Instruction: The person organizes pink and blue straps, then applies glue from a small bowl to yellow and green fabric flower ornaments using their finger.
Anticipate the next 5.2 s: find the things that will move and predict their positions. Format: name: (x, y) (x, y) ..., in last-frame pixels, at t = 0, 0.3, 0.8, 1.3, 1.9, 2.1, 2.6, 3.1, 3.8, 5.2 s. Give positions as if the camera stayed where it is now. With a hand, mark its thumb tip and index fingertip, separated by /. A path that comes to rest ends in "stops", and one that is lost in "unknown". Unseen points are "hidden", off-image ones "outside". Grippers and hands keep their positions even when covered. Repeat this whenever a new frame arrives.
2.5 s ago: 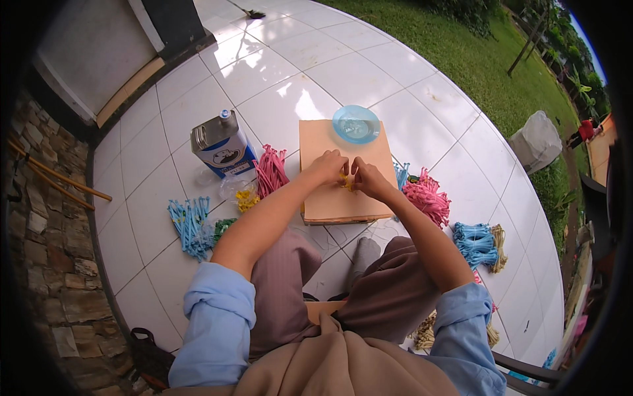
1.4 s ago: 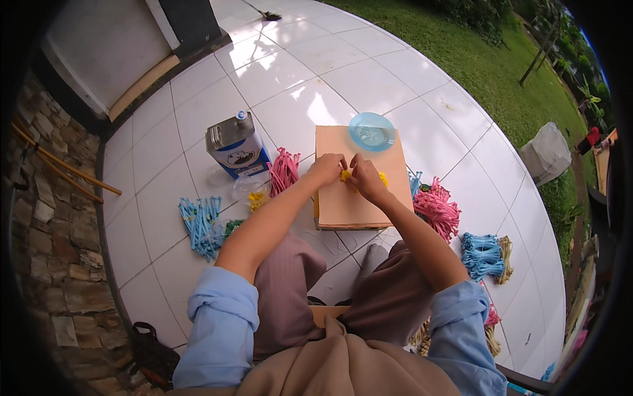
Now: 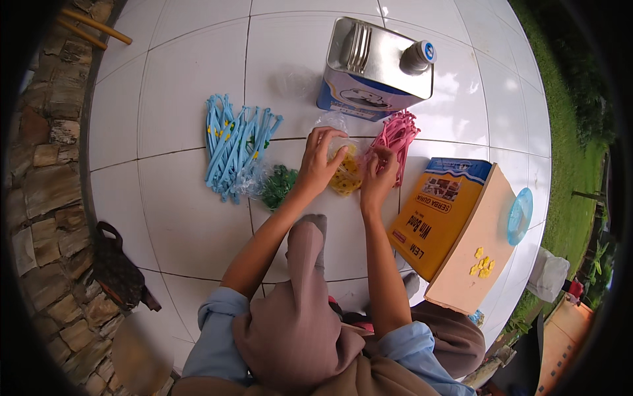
clear plastic bag of yellow flowers: (344, 173) (337, 176) (335, 176) (331, 173) (480, 243) (520, 268) (492, 249) (474, 230) (477, 235) (484, 250)
left hand: (345, 148)/(341, 137) (340, 158)/(336, 149) (331, 157)/(328, 148) (320, 163)/(310, 146) (478, 187)/(473, 167) (535, 223)/(532, 199) (506, 210)/(523, 204) (485, 197)/(492, 186) (492, 198)/(498, 197) (509, 222)/(513, 211)
right hand: (370, 155)/(374, 148) (357, 155)/(359, 149) (355, 150)/(358, 136) (344, 173)/(354, 149) (470, 220)/(508, 197) (524, 237)/(552, 223) (504, 220)/(523, 212) (516, 230)/(524, 226) (505, 228)/(516, 226) (520, 224)/(528, 210)

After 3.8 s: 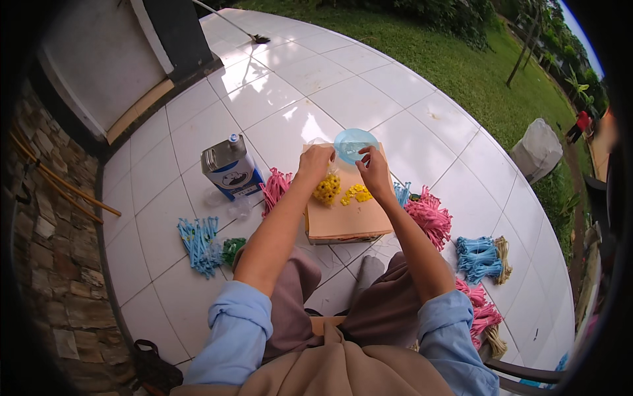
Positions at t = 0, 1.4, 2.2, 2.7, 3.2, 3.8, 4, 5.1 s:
clear plastic bag of yellow flowers: (326, 185) (323, 185) (314, 181) (252, 218) (247, 220) stops
clear plastic bag of green flowers: (231, 250) (231, 250) (231, 250) (231, 250) (231, 250) (218, 215) (244, 186) (328, 206)
left hand: (324, 161)/(328, 157) (332, 159)/(326, 152) (299, 164)/(289, 149) (242, 218)/(238, 209) (211, 256)/(204, 256) (205, 213)/(205, 211) (231, 168)/(229, 166) (318, 183)/(315, 172)
right hand: (358, 164)/(361, 154) (340, 151)/(344, 139) (309, 161)/(318, 138) (257, 207)/(261, 189) (225, 237)/(225, 223) (224, 205)/(216, 186) (244, 169)/(244, 144) (327, 198)/(319, 175)

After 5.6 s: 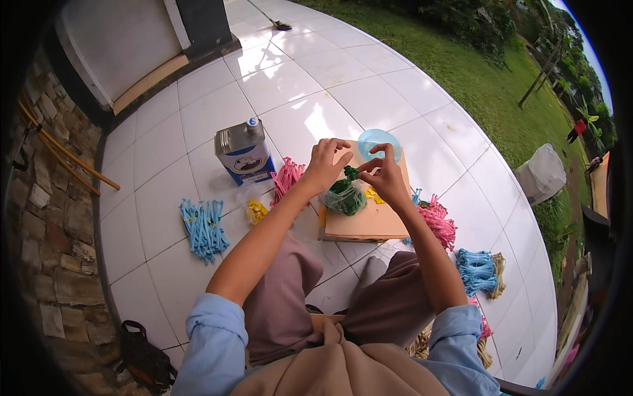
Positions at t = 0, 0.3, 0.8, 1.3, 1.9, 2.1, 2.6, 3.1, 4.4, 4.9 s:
clear plastic bag of green flowers: (343, 197) (341, 212) stops
small stack of green fabric flowers: (351, 173) (364, 161) (359, 162) (358, 166) (355, 173) stops
left hand: (348, 158)/(344, 147) (366, 169)/(367, 160) (361, 163)/(362, 161) (358, 165)/(359, 164) (354, 169)/(354, 172) (353, 169)/(351, 173) (355, 165)/(356, 168) (354, 163)/(357, 167) (351, 166)/(350, 166) (351, 168)/(351, 167)
right hand: (360, 176)/(372, 153) (370, 166)/(387, 147) (367, 166)/(378, 147) (366, 168)/(378, 154) (358, 173)/(364, 159) (367, 176)/(372, 163) (357, 168)/(364, 155) (360, 172)/(364, 159) (365, 174)/(372, 162) (366, 177)/(374, 165)

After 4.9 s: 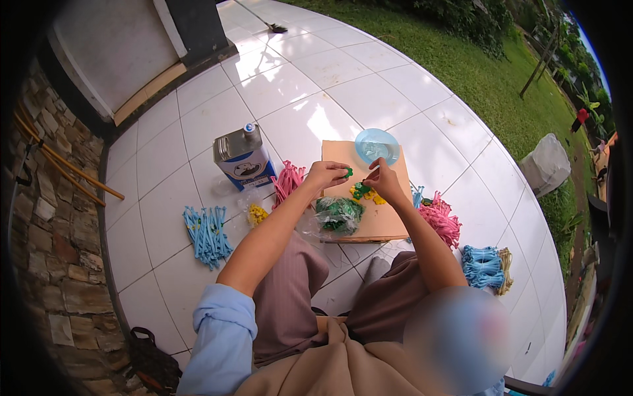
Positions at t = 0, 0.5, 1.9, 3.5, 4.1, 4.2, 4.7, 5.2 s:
left hand: (347, 170)/(347, 168) (347, 170)/(347, 167) (331, 201)/(327, 195) (349, 162)/(349, 163) (335, 170)/(334, 165) (334, 169)/(332, 165) (339, 182)/(336, 178) (331, 214)/(334, 207)
right hand: (363, 178)/(371, 165) (361, 174)/(368, 161) (339, 206)/(337, 193) (358, 168)/(368, 146) (370, 166)/(377, 149) (369, 178)/(368, 162) (358, 180)/(359, 163) (346, 199)/(345, 182)

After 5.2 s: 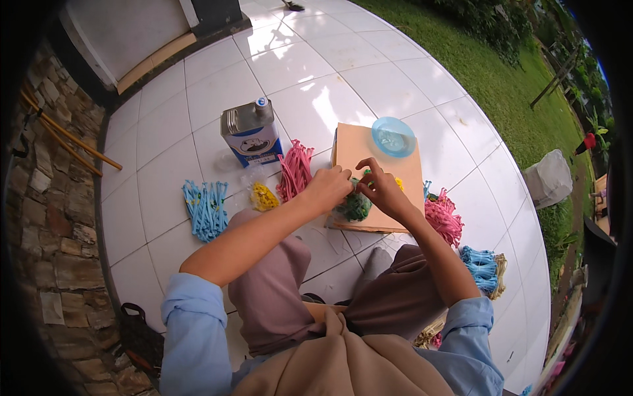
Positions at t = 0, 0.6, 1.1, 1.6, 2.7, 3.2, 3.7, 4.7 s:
clear plastic bag of green flowers: (354, 204) (348, 201) (350, 203) (354, 202) (226, 203) stops
left hand: (342, 200)/(346, 193) (344, 180)/(341, 178) (348, 172)/(345, 177) (351, 188)/(346, 178) (228, 218)/(228, 208) (265, 192)/(247, 180) (374, 178)/(374, 169) (366, 167)/(367, 161)
right hand: (360, 186)/(361, 168) (351, 192)/(355, 168) (357, 181)/(354, 160) (375, 173)/(374, 159) (243, 201)/(230, 189) (268, 163)/(258, 152) (404, 181)/(401, 175) (397, 152)/(391, 145)

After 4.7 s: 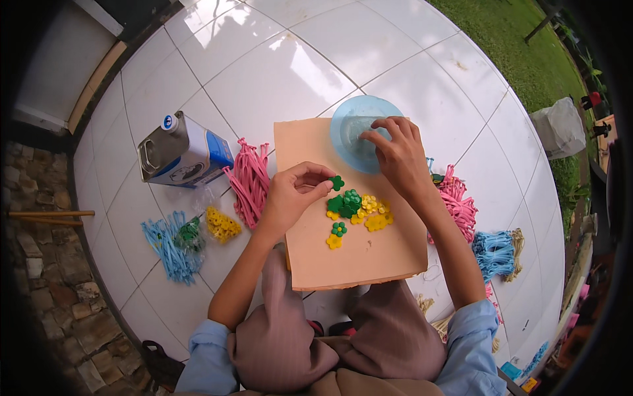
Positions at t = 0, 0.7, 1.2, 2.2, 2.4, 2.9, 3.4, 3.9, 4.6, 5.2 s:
green fabric flower: (336, 182) (341, 163) (342, 160) (340, 162) (317, 168) stops
green fabric flower: hidden hidden hidden hidden hidden hidden (339, 179) (336, 161) (299, 158) (300, 155)
left hand: (330, 186)/(331, 173) (333, 167)/(336, 146) (334, 165)/(337, 147) (330, 164)/(327, 161) (315, 168)/(311, 163) (348, 217)/(341, 202) (335, 184)/(333, 176) (326, 164)/(327, 162) (293, 161)/(286, 156) (339, 192)/(337, 180)
right hand: (378, 144)/(367, 136) (399, 137)/(393, 117) (390, 155)/(372, 147) (383, 169)/(360, 155) (398, 164)/(381, 143) (382, 165)/(377, 152) (376, 163)/(371, 148) (364, 184)/(342, 164) (370, 199)/(362, 179) (384, 169)/(380, 151)

